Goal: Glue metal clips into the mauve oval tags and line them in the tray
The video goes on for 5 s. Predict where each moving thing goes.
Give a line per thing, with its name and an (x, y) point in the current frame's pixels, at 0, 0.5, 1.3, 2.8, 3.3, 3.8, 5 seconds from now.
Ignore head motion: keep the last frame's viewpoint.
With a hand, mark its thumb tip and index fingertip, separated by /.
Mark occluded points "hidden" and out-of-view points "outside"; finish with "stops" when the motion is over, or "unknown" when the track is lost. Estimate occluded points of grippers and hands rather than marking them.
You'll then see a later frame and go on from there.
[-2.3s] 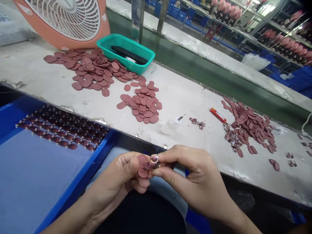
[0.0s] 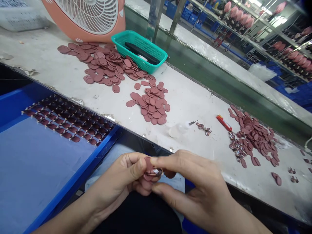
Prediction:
mauve oval tag: (148, 167) (147, 163) (144, 157) hidden hidden hidden hidden
small metal clip: (156, 173) (153, 165) (149, 157) hidden hidden hidden hidden
clear plastic glue bottle: (178, 130) (178, 130) (178, 130) (178, 130) (178, 130) (178, 130) (193, 142)
left hand: (150, 157)/(153, 173) (149, 157)/(151, 166) (142, 148)/(147, 157) (106, 150)/(104, 153) (101, 155)/(102, 156) (81, 161)/(85, 162) (150, 142)/(163, 147)
right hand: (155, 188)/(154, 164) (154, 173)/(150, 167) (150, 162)/(145, 158) unknown

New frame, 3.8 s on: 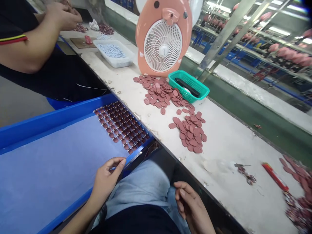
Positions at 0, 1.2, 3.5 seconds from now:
clear plastic glue bottle: (217, 166) (239, 185) outside
mauve oval tag: hidden (200, 176) (220, 184)
left hand: (125, 160)/(124, 161) (187, 165)/(201, 176) (230, 189)/(215, 179)
right hand: (180, 187)/(173, 187) (230, 180)/(224, 179) outside/(265, 220)

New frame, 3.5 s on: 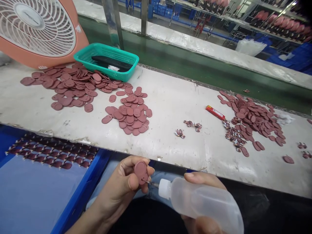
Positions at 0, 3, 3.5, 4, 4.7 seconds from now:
clear plastic glue bottle: (202, 201) (170, 92) (164, 99) stops
mauve oval tag: (141, 172) hidden hidden (123, 154) (139, 184)
small metal clip: hidden hidden (171, 67) (205, 63) (150, 180)
right hand: (201, 228)/(188, 178) (160, 97)/(163, 90) (173, 62)/(175, 60) (204, 67)/(199, 65) (149, 192)/(150, 182)

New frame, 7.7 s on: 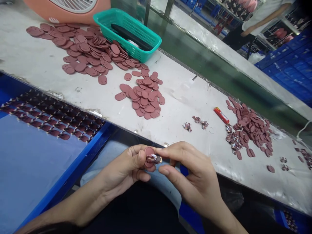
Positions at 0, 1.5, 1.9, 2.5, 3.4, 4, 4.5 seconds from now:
mauve oval tag: (149, 157) hidden (147, 155) (149, 134) (70, 144) (70, 143) (70, 138)
small metal clip: (155, 159) hidden (152, 165) (138, 145) (54, 146) (58, 142) hidden

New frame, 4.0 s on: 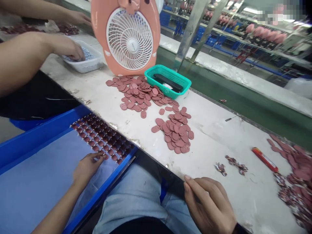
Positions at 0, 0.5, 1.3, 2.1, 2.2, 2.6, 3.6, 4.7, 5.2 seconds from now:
clear plastic glue bottle: (213, 127) (213, 127) (197, 189) (231, 226) (235, 230) outside outside (213, 136) (212, 140)
mauve oval tag: hidden hidden (169, 194) (185, 203) (186, 203) (186, 203) (182, 201) hidden hidden
left hand: (105, 155)/(103, 156) (142, 141)/(141, 130) (171, 202)/(167, 184) (184, 209)/(187, 189) (185, 209)/(187, 189) (186, 212)/(187, 190) (181, 208)/(184, 189) unknown
right hand: (189, 182)/(186, 178) (209, 134)/(220, 126) (185, 197)/(180, 181) unknown

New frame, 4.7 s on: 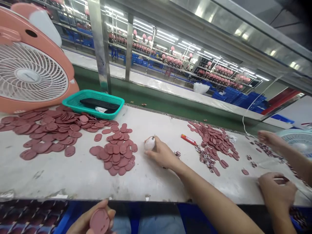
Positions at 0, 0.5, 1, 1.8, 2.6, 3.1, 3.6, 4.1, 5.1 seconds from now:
mauve oval tag: hidden hidden (108, 223) outside outside outside outside outside outside
small metal clip: hidden (149, 106) (172, 118) outside outside outside outside outside outside
right hand: (149, 153)/(148, 141) (147, 104)/(149, 102) (168, 122)/(168, 121) outside outside outside outside outside outside

